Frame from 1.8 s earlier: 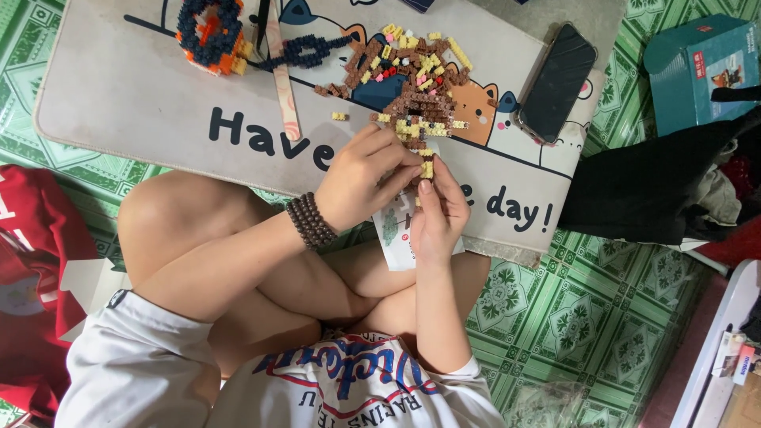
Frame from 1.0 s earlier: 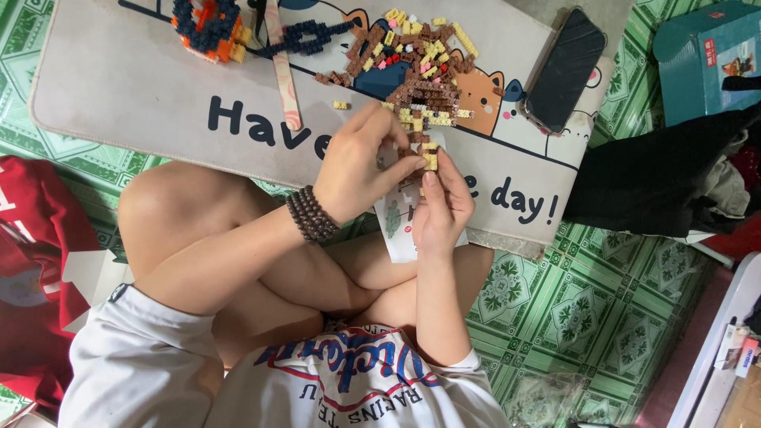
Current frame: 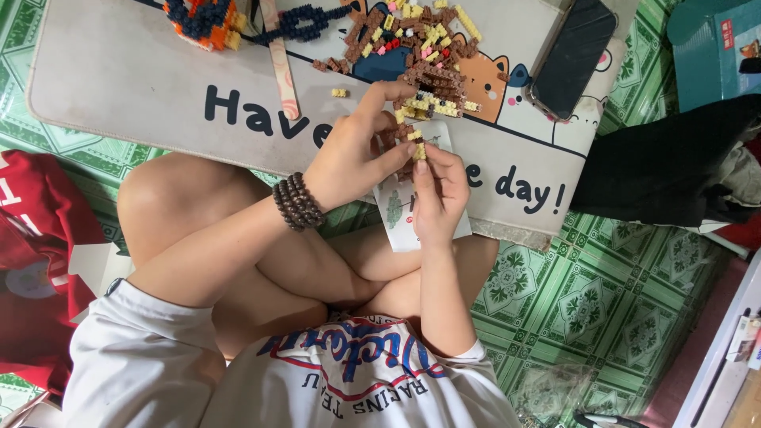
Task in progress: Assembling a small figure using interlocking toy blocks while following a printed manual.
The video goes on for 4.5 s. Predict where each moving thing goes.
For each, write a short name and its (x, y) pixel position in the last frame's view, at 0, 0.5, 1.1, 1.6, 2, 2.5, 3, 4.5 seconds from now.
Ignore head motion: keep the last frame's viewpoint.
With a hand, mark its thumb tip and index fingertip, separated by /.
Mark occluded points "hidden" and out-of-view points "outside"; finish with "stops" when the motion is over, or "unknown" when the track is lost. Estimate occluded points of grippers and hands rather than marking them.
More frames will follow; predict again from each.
printed instruction sheet: (401, 209) (401, 209) (401, 209) (401, 209) (401, 209) (415, 197) (443, 194) (463, 200)
small brown and yellow block section: (409, 143) (409, 144) (404, 148) (423, 141) (436, 147) hidden hidden hidden
left hand: (409, 148)/(410, 91) (411, 143)/(415, 101) (413, 153)/(407, 103) (416, 158)/(407, 124) (415, 180)/(438, 119) (438, 116)/(468, 65) (431, 116)/(459, 72) (438, 121)/(453, 64)
right hand: (425, 166)/(427, 150) (424, 165)/(427, 149) (425, 169)/(427, 150) (422, 170)/(446, 140) (427, 170)/(448, 151) (470, 154)/(476, 145) (443, 153)/(438, 156) (482, 91)/(464, 82)

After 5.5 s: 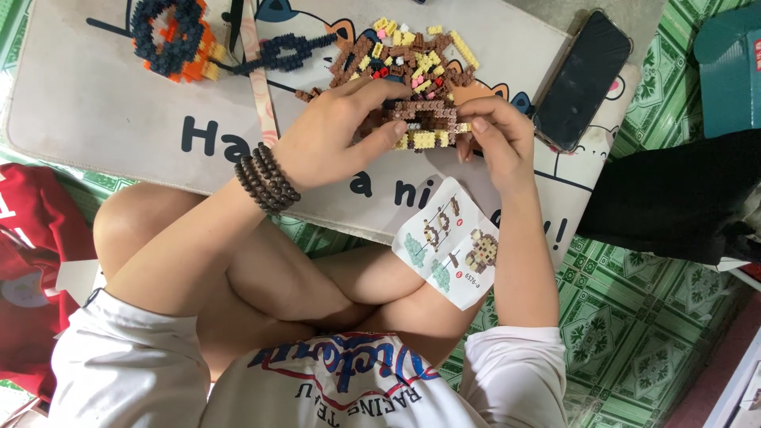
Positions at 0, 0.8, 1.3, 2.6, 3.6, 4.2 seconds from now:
left hand: (400, 127)/(408, 92) (387, 115)/(398, 109) (389, 118)/(397, 111) (382, 116)/(375, 104) (380, 112)/(372, 105) (327, 35)/(314, 53)

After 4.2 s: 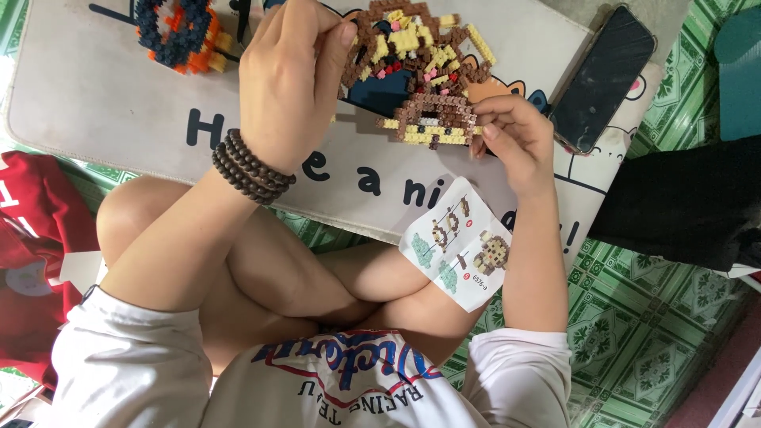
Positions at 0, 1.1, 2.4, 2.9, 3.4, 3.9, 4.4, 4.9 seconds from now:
printed instruction sheet: (455, 243) (455, 243) (455, 243) (455, 243) (496, 274) (506, 299) (505, 369) (490, 396)
large brown and yellow block figure: (434, 120) (441, 133) stops
left hand: (342, 27)/(327, 46) (392, 131)/(394, 125) outside (423, 416)/(435, 355) (439, 288)/(446, 265) (426, 287)/(488, 280) (407, 375)/(478, 369) outside/(454, 414)
right hand: (484, 127)/(476, 113) (468, 142)/(472, 109) (504, 129)/(473, 99) (513, 120)/(477, 98) (517, 119)/(478, 101) (598, 142)/(558, 144) (546, 380)/(671, 307) (568, 403)/(627, 256)

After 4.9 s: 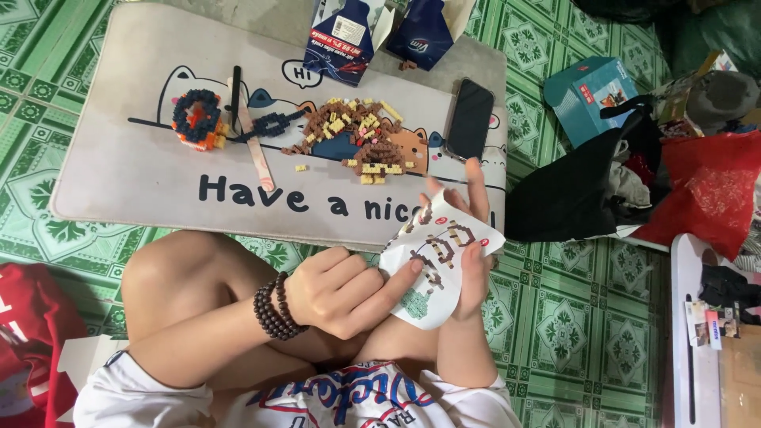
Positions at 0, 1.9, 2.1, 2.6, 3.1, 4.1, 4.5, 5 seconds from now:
printed instruction sheet: (438, 258) (378, 218) (376, 216) (378, 213) (379, 217) (364, 215) stops
left hand: (385, 283)/(418, 265) (376, 240)/(383, 225) (371, 239)/(384, 223) (370, 241)/(386, 221) (373, 246)/(388, 222) (344, 183)/(342, 151) (360, 171)/(353, 145) (357, 171)/(351, 149)

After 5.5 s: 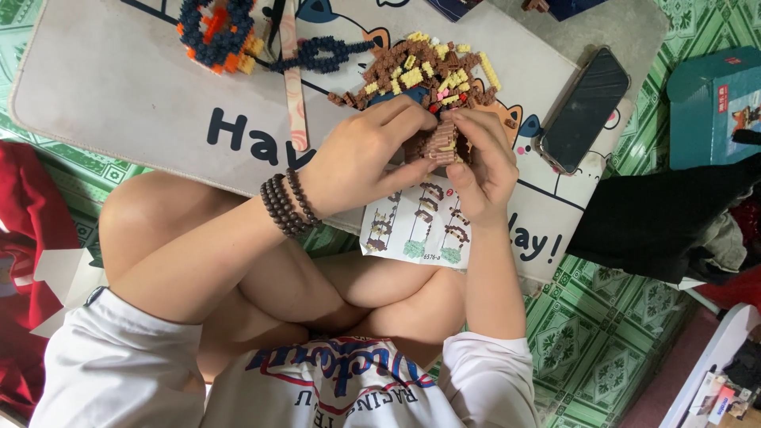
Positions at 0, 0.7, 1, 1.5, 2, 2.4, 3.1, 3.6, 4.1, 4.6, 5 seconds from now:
printed instruction sheet: (416, 224) (416, 224) (416, 224) (416, 224) (416, 224) (416, 224) (416, 224) (416, 224) (414, 253) (412, 243) (422, 242)
large brown and yellow block figure: (444, 143) (434, 139) (429, 137) (431, 143) (437, 141) (540, 130) (456, 145) (432, 137) (437, 140) (438, 147) (431, 144)
left hand: (428, 161)/(430, 129) (423, 153)/(422, 122) (420, 155)/(416, 124) (422, 159)/(413, 134) (424, 159)/(416, 133) (439, 161)/(439, 135) (448, 168)/(469, 115) (447, 158)/(449, 123) (375, 224)/(387, 220) (398, 205)/(389, 193) (399, 164)/(399, 152)
right hand: (453, 164)/(455, 115) (453, 154)/(455, 146) (444, 150)/(440, 140) (436, 161)/(444, 116) (442, 158)/(441, 120) (551, 146)/(556, 99) (453, 158)/(474, 127) (438, 145)/(449, 122) (433, 154)/(448, 127) (435, 163)/(458, 135) (426, 160)/(447, 135)

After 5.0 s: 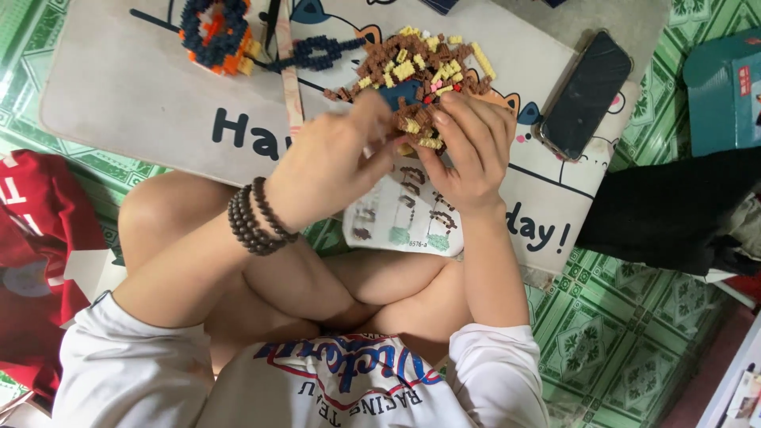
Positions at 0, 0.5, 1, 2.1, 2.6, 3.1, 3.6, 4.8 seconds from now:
large brown and yellow block figure: (421, 127) (431, 128) (419, 124) (420, 111) (422, 114) (426, 110) (421, 114) (423, 144)
left hand: (391, 149)/(391, 137) (408, 124)/(405, 119) (411, 117)/(407, 104) (427, 130)/(420, 99) (430, 136)/(423, 88) (422, 122)/(410, 104) (419, 120)/(418, 83) (427, 158)/(442, 109)
right hand: (415, 141)/(431, 113) (416, 145)/(446, 106) (434, 146)/(437, 122) (442, 133)/(444, 112) (439, 141)/(443, 118) (421, 130)/(452, 107) (440, 133)/(455, 104) (440, 162)/(455, 122)

